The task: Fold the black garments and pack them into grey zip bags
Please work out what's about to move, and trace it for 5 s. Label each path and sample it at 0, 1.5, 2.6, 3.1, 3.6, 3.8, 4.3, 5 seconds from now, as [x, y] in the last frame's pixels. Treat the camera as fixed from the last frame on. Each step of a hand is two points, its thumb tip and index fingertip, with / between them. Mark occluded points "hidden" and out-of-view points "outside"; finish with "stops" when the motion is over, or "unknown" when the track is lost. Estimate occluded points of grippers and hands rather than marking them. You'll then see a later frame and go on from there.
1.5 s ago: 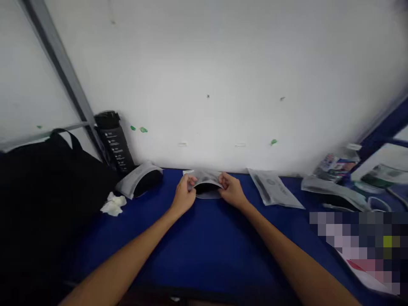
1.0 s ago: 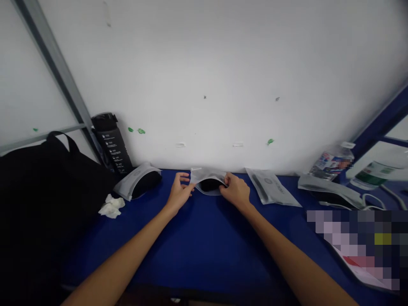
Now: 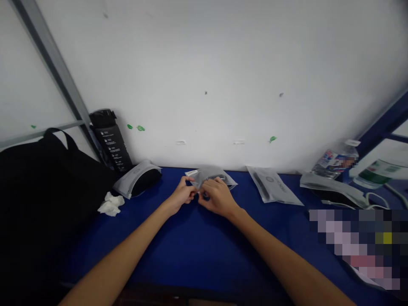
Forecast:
grey zip bag packed with a black garment: [212, 178] [207, 183] [251, 172] [255, 169] [260, 172] [260, 169] [261, 173] [268, 173]
grey zip bag with printed logo: [273, 185] [273, 185] [273, 185] [273, 185] [273, 185] [266, 195] [267, 199] [258, 199]
left hand: [198, 190]/[193, 180] [199, 185]/[197, 181] [198, 189]/[202, 188] [239, 193]/[244, 185] [249, 191]/[251, 184] [250, 192]/[253, 187] [251, 193]/[253, 188] [254, 194]/[258, 188]
right hand: [202, 194]/[203, 197] [201, 197]/[204, 175] [246, 177]/[255, 166] [247, 173]/[258, 164] [254, 169]/[262, 165] [254, 172]/[266, 165] [254, 173]/[266, 166] [264, 180]/[271, 170]

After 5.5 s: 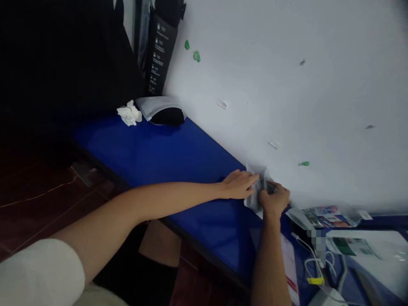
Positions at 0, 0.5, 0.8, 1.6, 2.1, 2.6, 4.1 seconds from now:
grey zip bag with printed logo: [255, 189] [249, 177] [244, 164] [227, 153] [221, 151] [233, 153] [232, 161]
left hand: [252, 187]/[256, 186] [240, 175]/[247, 176] [225, 175]/[224, 179] [223, 163]/[222, 166] [231, 174]/[228, 173] [225, 155]/[220, 157] [219, 174]/[227, 160]
right hand: [267, 190]/[270, 182] [247, 172]/[240, 169] [224, 184]/[226, 161] [233, 174]/[235, 177] [230, 175]/[228, 177] [244, 173]/[245, 179] [228, 177]/[229, 180]

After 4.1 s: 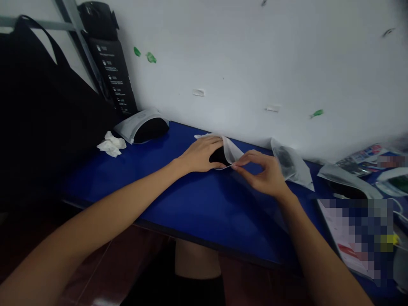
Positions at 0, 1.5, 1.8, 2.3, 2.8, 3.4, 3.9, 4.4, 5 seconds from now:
grey zip bag with printed logo: [228, 151] [238, 180] [242, 192] [279, 202] [288, 205] stops
black garment: [218, 156] [212, 149] [210, 150] [209, 150] [209, 148] [217, 159] [217, 154] [218, 158] [214, 157]
left hand: [224, 166]/[227, 148] [212, 157]/[209, 146] [212, 158]/[208, 147] [211, 160]/[210, 145] [219, 151]/[207, 145] [217, 157]/[211, 150] [203, 133]/[204, 133] [205, 152]/[214, 146] [208, 147]/[205, 158]
right hand: [232, 167]/[236, 169] [214, 175]/[215, 155] [223, 187]/[225, 166] [263, 196]/[266, 179] [235, 166]/[234, 161] [218, 158]/[227, 145] [240, 159]/[235, 154] [240, 162]/[228, 159] [241, 162]/[228, 159]

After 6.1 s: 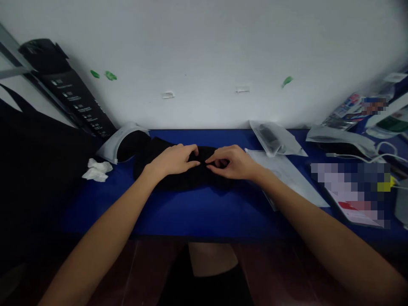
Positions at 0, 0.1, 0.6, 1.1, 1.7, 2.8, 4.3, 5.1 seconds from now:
black garment: [194, 167] [193, 168] [195, 170] [199, 170] [201, 180] [199, 174] [196, 173] [201, 159]
left hand: [199, 164]/[197, 156] [199, 161]/[198, 149] [201, 155]/[202, 140] [200, 153]/[195, 139] [191, 146]/[195, 144] [183, 158]/[182, 143] [171, 155]/[182, 161] [190, 153]/[196, 152]
right hand: [210, 166]/[207, 166] [208, 172]/[206, 173] [209, 177]/[218, 178] [215, 155]/[212, 147] [224, 147]/[219, 143] [222, 157]/[223, 144] [209, 169]/[199, 155] [221, 154]/[209, 149]

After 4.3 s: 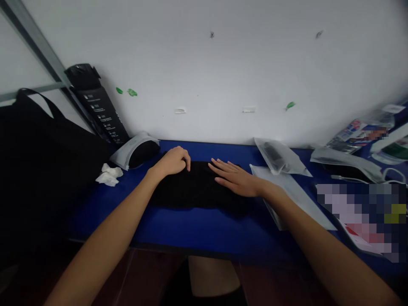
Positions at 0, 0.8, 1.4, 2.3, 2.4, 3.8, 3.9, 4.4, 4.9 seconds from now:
black garment: [201, 184] [207, 171] [209, 166] [211, 163] [211, 163] [213, 160] [213, 158] [214, 156] [213, 155]
left hand: [179, 165]/[189, 172] [198, 165]/[203, 164] [198, 168]/[204, 159] [206, 183]/[209, 162] [207, 187]/[209, 173] [192, 175]/[204, 172] [185, 171]/[202, 167] [181, 150]/[189, 142] [178, 148]/[182, 151]
right hand: [215, 181]/[206, 166] [227, 168]/[216, 162] [231, 163]/[222, 162] [235, 172]/[226, 172] [235, 170]/[227, 171] [243, 158]/[236, 160] [244, 157]/[238, 158] [251, 150]/[241, 152] [249, 152]/[240, 154]

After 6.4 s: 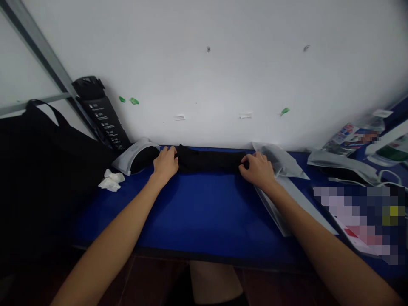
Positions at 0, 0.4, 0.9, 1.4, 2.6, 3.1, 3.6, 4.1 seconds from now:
black garment: [210, 160] [207, 161] [207, 161] [209, 161] [206, 165] [218, 164] stops
left hand: [177, 158]/[177, 154] [179, 158]/[174, 153] [179, 160]/[176, 154] [178, 158]/[174, 155] [183, 151]/[176, 141] [212, 167]/[220, 153] [205, 158]/[208, 150] [200, 159]/[197, 154]
right hand: [242, 165]/[242, 164] [228, 166]/[229, 158] [229, 163]/[228, 154] [219, 174]/[217, 161] [209, 181]/[205, 165] [207, 186]/[202, 171] [208, 184]/[201, 173] unknown

